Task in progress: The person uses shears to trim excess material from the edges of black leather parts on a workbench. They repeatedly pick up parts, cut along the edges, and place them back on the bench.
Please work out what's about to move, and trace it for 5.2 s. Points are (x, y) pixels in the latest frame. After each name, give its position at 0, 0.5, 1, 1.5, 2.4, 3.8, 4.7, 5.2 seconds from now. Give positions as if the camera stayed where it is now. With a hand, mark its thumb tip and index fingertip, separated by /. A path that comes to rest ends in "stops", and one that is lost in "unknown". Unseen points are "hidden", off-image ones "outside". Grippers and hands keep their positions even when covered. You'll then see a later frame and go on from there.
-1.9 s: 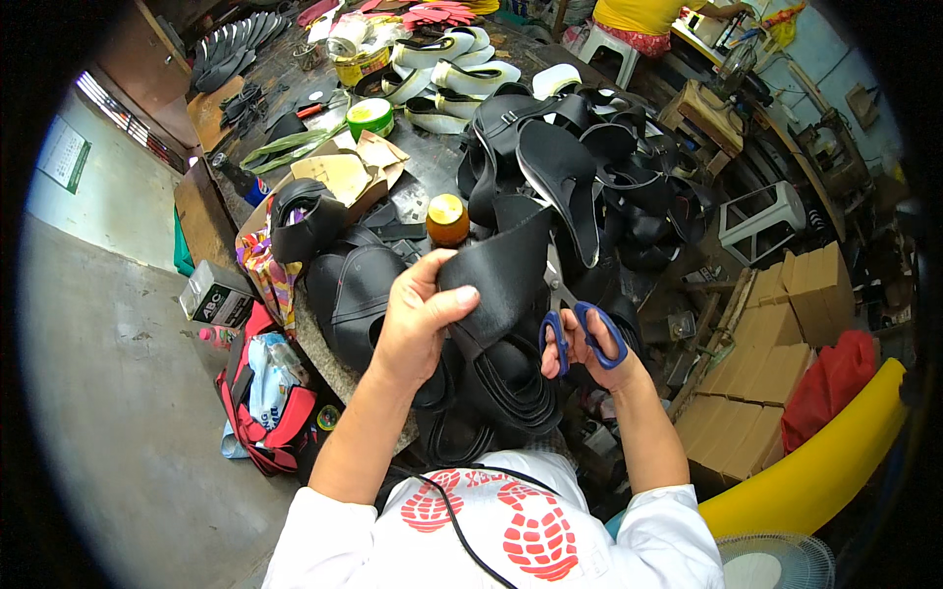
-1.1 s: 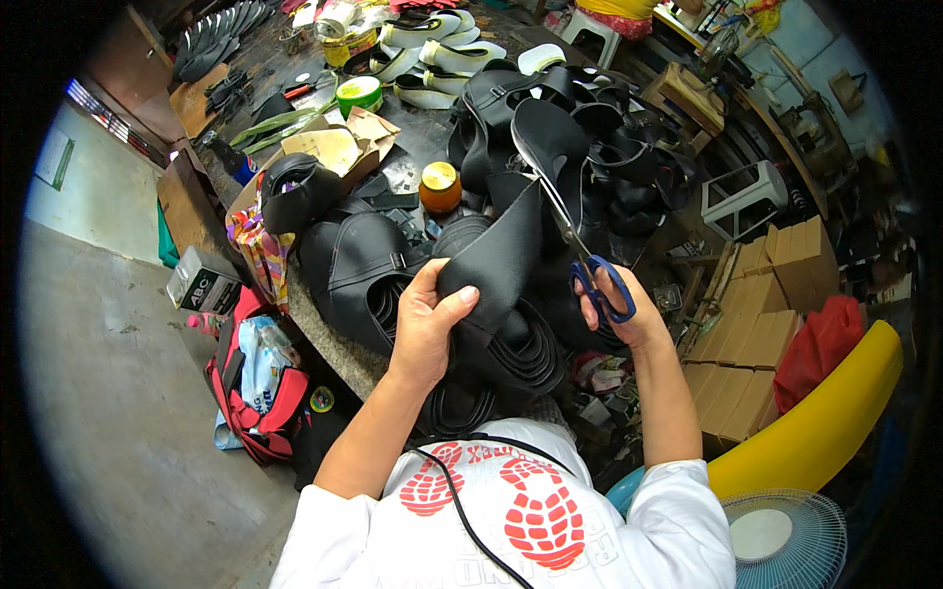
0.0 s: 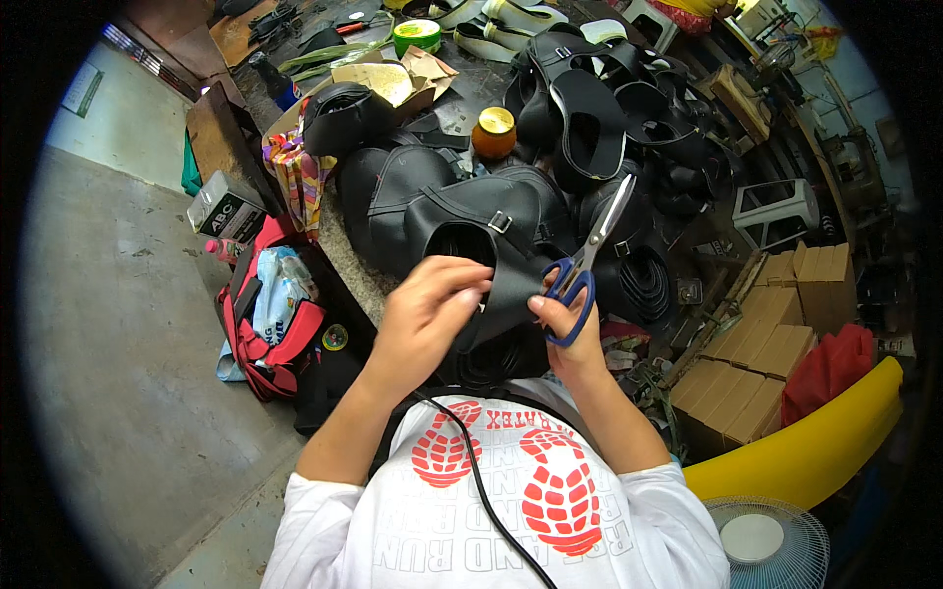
blue-handled shears: (586, 258) (597, 292) (561, 312) (678, 272) (572, 328) (635, 246) (658, 192) (684, 227)
black leather shoe upper with buckle: (501, 258) (503, 271) (478, 240) (545, 284) (510, 298) (585, 312) (552, 256) (563, 259)
left hand: (468, 296)/(475, 269) (492, 239)/(521, 257) (511, 242)/(497, 286) (535, 359)/(524, 332) (515, 278)/(524, 271) (551, 302)/(544, 261) (546, 335)/(558, 301) (607, 157)/(601, 156)
right hand: (535, 302)/(550, 276) (538, 349)/(556, 317) (545, 349)/(559, 339) (625, 320)/(630, 284) (563, 368)/(572, 352) (619, 288)/(627, 259) (628, 214)/(644, 208) (651, 249)/(662, 242)

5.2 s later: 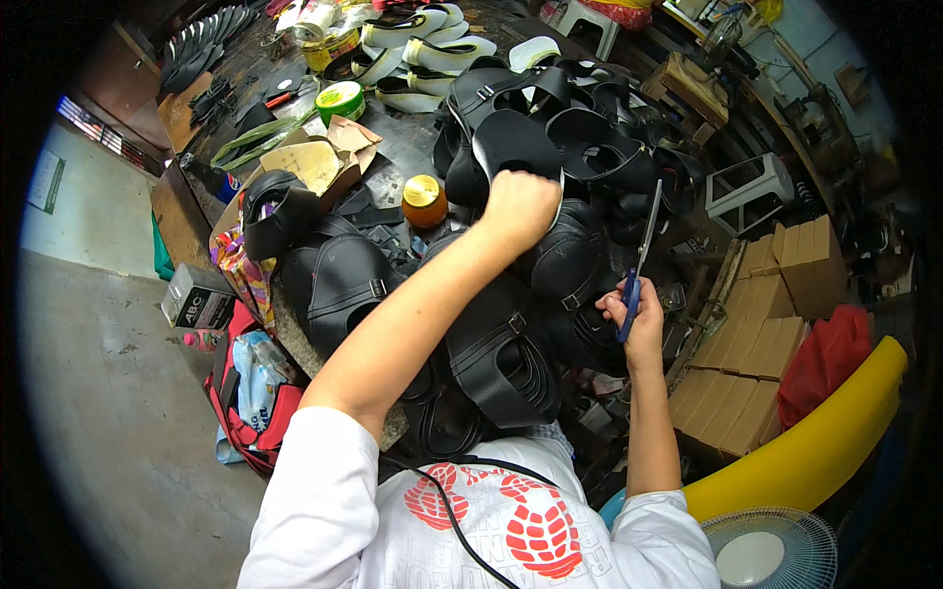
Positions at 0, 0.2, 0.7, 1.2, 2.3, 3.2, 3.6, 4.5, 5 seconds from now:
blue-handled shears: (639, 265) (630, 259) (602, 244) (613, 214) (549, 291) (503, 378) (509, 399) (574, 353) (517, 421)
black leather shoe upper with buckle: (519, 155) (518, 153) (533, 155) (530, 178) (428, 337) (408, 357) (401, 353) (445, 405) (413, 420)
left hand: (545, 205)/(539, 205) (553, 219)/(554, 203) (558, 181)/(558, 164) (525, 215)/(523, 194) (428, 398)/(431, 343) (436, 395)/(445, 347) (417, 355)/(432, 342) (471, 456)/(485, 421) (434, 424)/(438, 411)
right hand: (606, 296)/(618, 285) (601, 286)/(604, 279) (616, 253)/(580, 269) (630, 222)/(603, 244) (527, 319)/(519, 307) (470, 448)/(482, 408) (504, 431)/(507, 423) (520, 409)/(540, 373) (526, 452)/(528, 429)

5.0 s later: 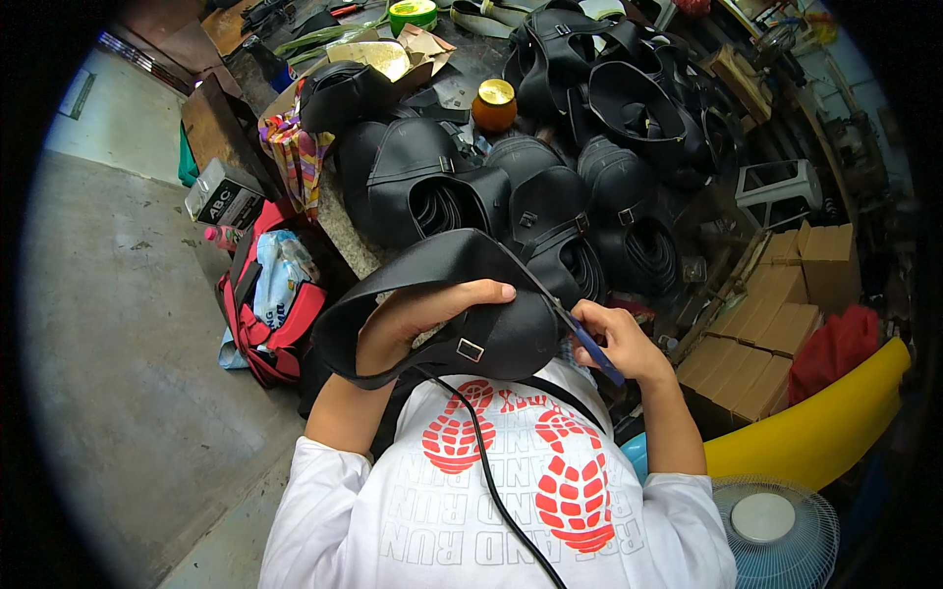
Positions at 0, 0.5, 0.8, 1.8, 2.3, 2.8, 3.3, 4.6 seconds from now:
blue-handled shears: (567, 321) (586, 293) (625, 248) (656, 205) (655, 210) (662, 219) (691, 235) (622, 200)
black leather shoe upper with buckle: (464, 302) (474, 288) (516, 254) (470, 171) (331, 79) (337, 87) stops
black leather shoe upper with buckle: (635, 107) (635, 107) (635, 107) (635, 107) (635, 107) (635, 107) (633, 113) (557, 191)
left hand: (499, 293)/(501, 284) (504, 245)/(525, 247) (531, 256)/(536, 221) (431, 173)/(426, 145) (284, 80)/(264, 75) (426, 101)/(420, 61) (668, 175)/(665, 144) (548, 271)/(559, 221)
right hand: (573, 355)/(575, 333) (570, 344)/(571, 322) (570, 297)/(584, 256) (612, 241)/(627, 227) (613, 247)/(627, 233) (622, 248)/(637, 239) (651, 248)/(664, 244) (641, 214)/(611, 235)

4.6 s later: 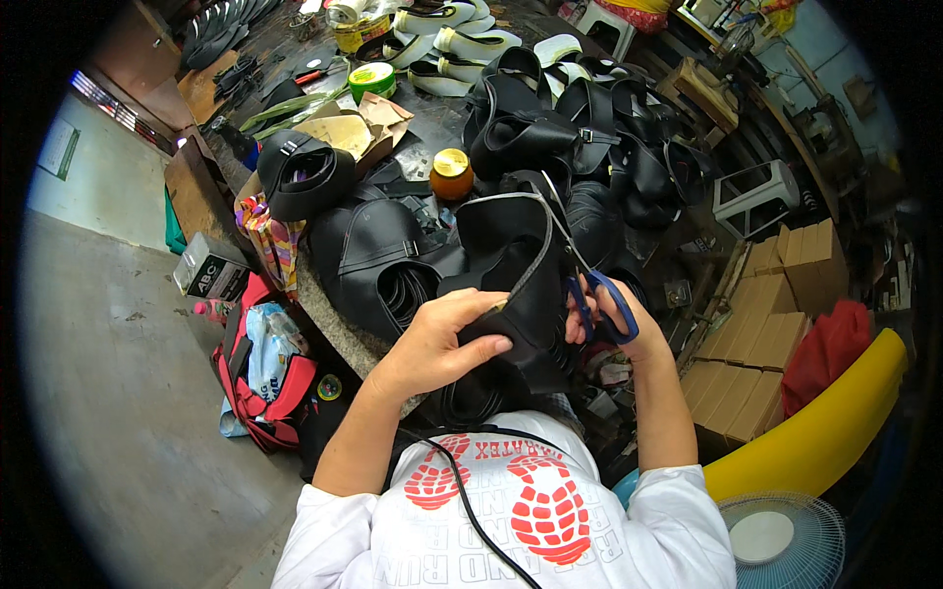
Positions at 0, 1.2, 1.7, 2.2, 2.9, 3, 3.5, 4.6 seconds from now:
blue-handled shears: (581, 268) (580, 287) (573, 260) (522, 326) (516, 349) (544, 315) (524, 329) (533, 341)
black leather shoe upper with buckle: (513, 272) (502, 289) (469, 326) (402, 322) (396, 329) (416, 342) (431, 372) (404, 363)
left hand: (508, 354)/(516, 304) (497, 329)/(508, 286) (455, 352)/(470, 316) (423, 288)/(434, 270) (442, 308)/(454, 294) (475, 353)/(487, 333) (446, 343)/(449, 307) (437, 316)/(442, 297)
right hand: (598, 283)/(573, 302) (580, 315)/(574, 313) (530, 335)/(534, 287) (510, 373)/(509, 357) (515, 383)/(519, 380) (528, 363)/(529, 346) (507, 384)/(521, 355) (517, 390)/(517, 352)

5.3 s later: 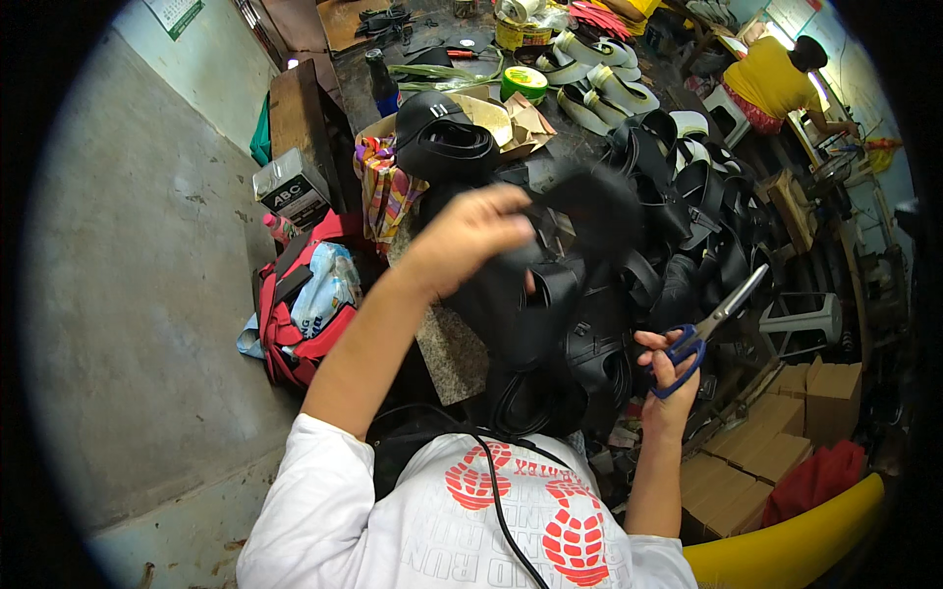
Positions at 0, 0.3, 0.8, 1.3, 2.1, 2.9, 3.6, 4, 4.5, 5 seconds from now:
blue-handled shears: (701, 333) (706, 354) (689, 365) (694, 380) (633, 369) (617, 390) (616, 395) (618, 385) (618, 384) (635, 375)
black leather shoe upper with buckle: (542, 250) (449, 140) stops
black leather shoe upper with buckle: (648, 184) (648, 184) (648, 184) (667, 233) (582, 335) (565, 350) (528, 366) (538, 374) (538, 376) (533, 269)
left hand: (518, 231)/(532, 214) (410, 120)/(371, 106) (562, 207)/(561, 156) (695, 260)/(673, 242) (584, 361)/(588, 340) (557, 383)/(569, 359) (525, 389)/(531, 376) (514, 399)/(528, 381) (505, 410)/(520, 390) (551, 312)/(537, 272)
right hand: (654, 353)/(669, 332) (662, 367)/(678, 353) (651, 377)/(663, 367) (659, 388)/(669, 382) (607, 410)/(617, 393) (611, 420)/(614, 422) (630, 425)/(602, 426) (645, 417)/(604, 427) (645, 408)/(620, 422) (635, 424)/(607, 406)

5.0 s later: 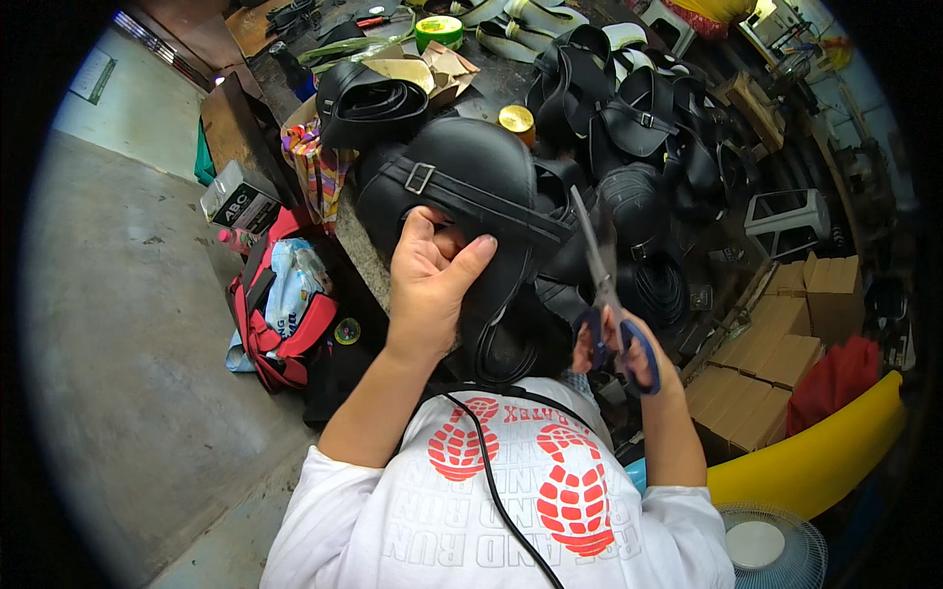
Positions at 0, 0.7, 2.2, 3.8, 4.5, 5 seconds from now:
blue-handled shears: (607, 294) (571, 313) (690, 241) (663, 256) (601, 316) (600, 325)
black leather shoe upper with buckle: (469, 206) (491, 223) (493, 111) (373, 105) stops
black leather shoe upper with buckle: (560, 206) (560, 206) (560, 206) (570, 251) (517, 229) (532, 244)
left hand: (489, 244)/(466, 206) (529, 249)/(508, 228) (449, 137)/(441, 98) (571, 307)/(534, 307) (555, 224)/(539, 203) (575, 260)/(568, 237)
right hand: (616, 349)/(586, 334) (554, 351)/(567, 339) (659, 264)/(652, 239) (599, 297)/(622, 258) (584, 351)/(591, 335) (589, 347)/(591, 344)

